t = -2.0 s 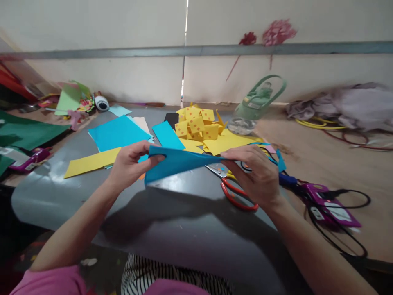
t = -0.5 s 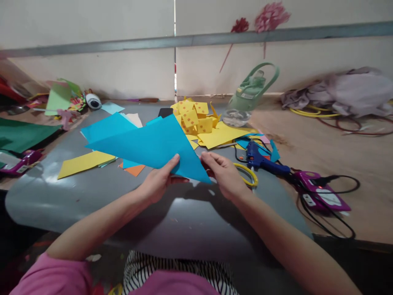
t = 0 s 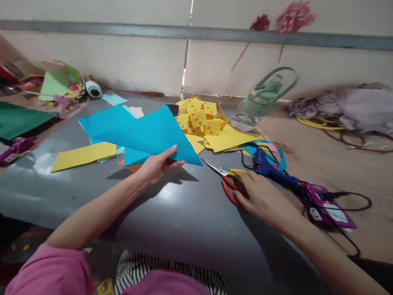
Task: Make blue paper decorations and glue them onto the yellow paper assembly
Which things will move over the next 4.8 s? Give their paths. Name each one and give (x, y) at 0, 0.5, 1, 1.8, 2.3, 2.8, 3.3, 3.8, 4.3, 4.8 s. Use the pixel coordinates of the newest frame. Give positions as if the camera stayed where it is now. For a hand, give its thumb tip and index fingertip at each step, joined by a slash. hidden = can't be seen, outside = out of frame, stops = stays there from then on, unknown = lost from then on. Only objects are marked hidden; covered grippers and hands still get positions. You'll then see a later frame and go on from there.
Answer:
blue paper triangle: (157, 138) (148, 138) (151, 138) (153, 141) stops
red and yellow handled scissors: (228, 175) (227, 169) (209, 163) (209, 165) (211, 166) (211, 166) (211, 167) (209, 163) stops
left hand: (179, 144)/(179, 147) (174, 143)/(176, 146) (179, 149)/(179, 153) (174, 150)/(181, 150) (174, 150)/(179, 153) (175, 150)/(180, 153) (177, 150)/(183, 152) (177, 151)/(182, 151) (180, 151)/(181, 157) (180, 151)/(184, 152)
right hand: (235, 187)/(233, 180) (218, 182)/(226, 173) (199, 177)/(213, 161) (200, 176)/(213, 165) (201, 176)/(214, 168) (202, 175)/(214, 171) (202, 176)/(215, 171) (202, 175)/(214, 164) stops

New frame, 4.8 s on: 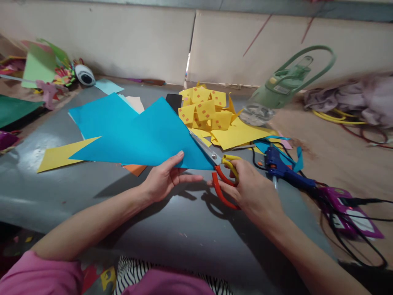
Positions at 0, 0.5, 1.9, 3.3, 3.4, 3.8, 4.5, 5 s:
blue paper triangle: (155, 138) (157, 139) (161, 142) (157, 140) (160, 140) (178, 143) (186, 176) (183, 179)
red and yellow handled scissors: (220, 164) (219, 161) (220, 159) (242, 182) (241, 182) (243, 187) stops
left hand: (185, 150)/(190, 150) (188, 152)/(199, 156) (194, 151)/(205, 156) (188, 147)/(191, 148) (190, 148)/(193, 149) (192, 155)/(196, 152) (164, 191)/(168, 184) (181, 202)/(185, 197)
right hand: (211, 175)/(222, 164) (210, 173)/(222, 162) (208, 173)/(223, 162) (242, 187)/(250, 183) (245, 182)/(248, 176) (211, 178)/(217, 184) (219, 198)/(214, 179) (213, 209)/(214, 197)

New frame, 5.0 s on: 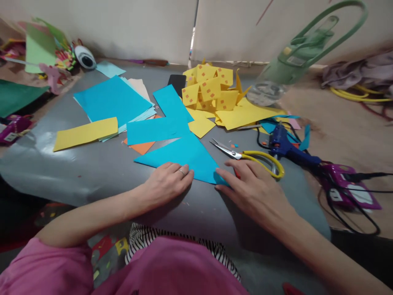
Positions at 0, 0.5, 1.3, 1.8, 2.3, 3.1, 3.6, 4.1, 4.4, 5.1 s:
left hand: (185, 177)/(190, 174) (187, 174)/(187, 175) (186, 169)/(182, 175) (174, 168)/(172, 170) (174, 164)/(167, 165) (169, 162)/(163, 165) (149, 159)/(142, 162) (142, 159)/(169, 162) (142, 163)/(172, 167) (191, 192)/(191, 166)
right hand: (216, 183)/(217, 173) (204, 176)/(210, 173) (198, 174)/(201, 172) (200, 171)/(204, 173) (201, 170)/(208, 174) (205, 170)/(210, 176) (202, 169)/(210, 174) (203, 167)/(210, 173) stops

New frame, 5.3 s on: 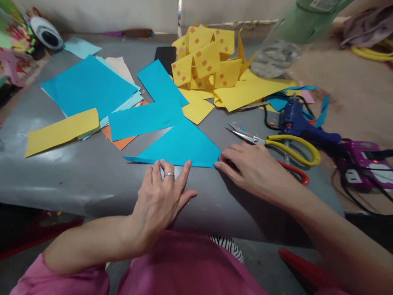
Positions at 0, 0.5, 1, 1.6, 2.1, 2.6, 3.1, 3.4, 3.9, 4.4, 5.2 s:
blue paper triangle: (182, 146) (182, 145) (183, 145) (184, 144) (185, 145) (186, 145) (182, 140) (183, 138) (182, 138) (181, 139) (183, 136)
left hand: (191, 189)/(189, 159) (190, 188)/(191, 162) (168, 183)/(150, 154) (184, 190)/(180, 161) (177, 193)/(177, 161) (146, 169)/(150, 157) (162, 156)/(161, 161) (170, 151)/(165, 153) (157, 147)/(148, 149) (144, 143)/(134, 146) (177, 153)/(174, 155)
right hand: (214, 160)/(222, 165) (211, 182)/(202, 164) (196, 184)/(189, 165) (186, 185)/(183, 164) (205, 206)/(212, 167) (222, 184)/(227, 166) (192, 161)/(198, 161) (193, 155)/(198, 157) (194, 152)/(206, 153) (193, 152)/(208, 154) (191, 153)/(197, 155)

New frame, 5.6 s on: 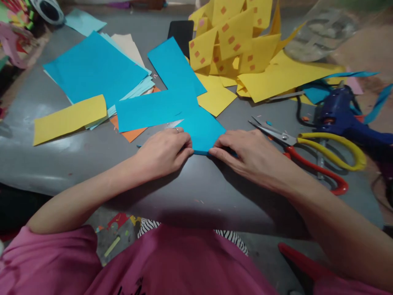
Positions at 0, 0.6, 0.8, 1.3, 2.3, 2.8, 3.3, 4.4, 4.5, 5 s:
blue paper triangle: (200, 129) (198, 133) (194, 133) (192, 133) (198, 134) (196, 134) (198, 133) (197, 135) (196, 135) (198, 147)
left hand: (192, 148)/(186, 151) (180, 146)/(171, 149) (161, 144)/(153, 147) (150, 142)/(161, 130) (209, 199)/(202, 154) (214, 203)/(207, 153) (212, 199)/(206, 152) (155, 172)/(146, 141) (161, 168)/(157, 142) (180, 167)/(183, 160)
right hand: (207, 149)/(215, 154) (209, 149)/(222, 151) (209, 148)/(222, 150) (206, 148)/(223, 150) (229, 148)/(239, 154) (250, 155)/(250, 149) (190, 213)/(202, 154) (230, 191)/(244, 152) (230, 186)/(243, 155) (219, 171)/(225, 150)

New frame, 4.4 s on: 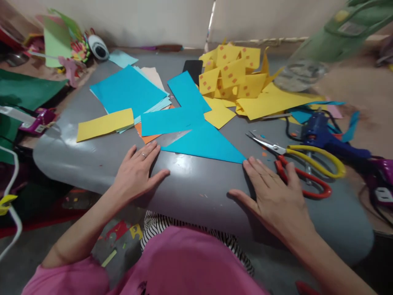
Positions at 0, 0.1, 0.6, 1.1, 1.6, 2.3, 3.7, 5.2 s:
blue paper triangle: (203, 142) (203, 142) (204, 152) (217, 160) (210, 154) (218, 143) (241, 147) (218, 117)
left hand: (167, 170)/(162, 145) (173, 167)/(171, 146) (189, 166)/(191, 162) (188, 160)/(198, 157) (195, 155)/(186, 152) (199, 129)/(196, 122) (231, 144)/(205, 154) (212, 107)/(203, 117)
right hand: (230, 189)/(241, 158) (230, 184)/(241, 161) (221, 173)/(226, 157) (211, 144)/(214, 137) (209, 152)/(214, 139) (221, 126)/(222, 123) (240, 111)/(239, 118) (249, 113)/(246, 91)

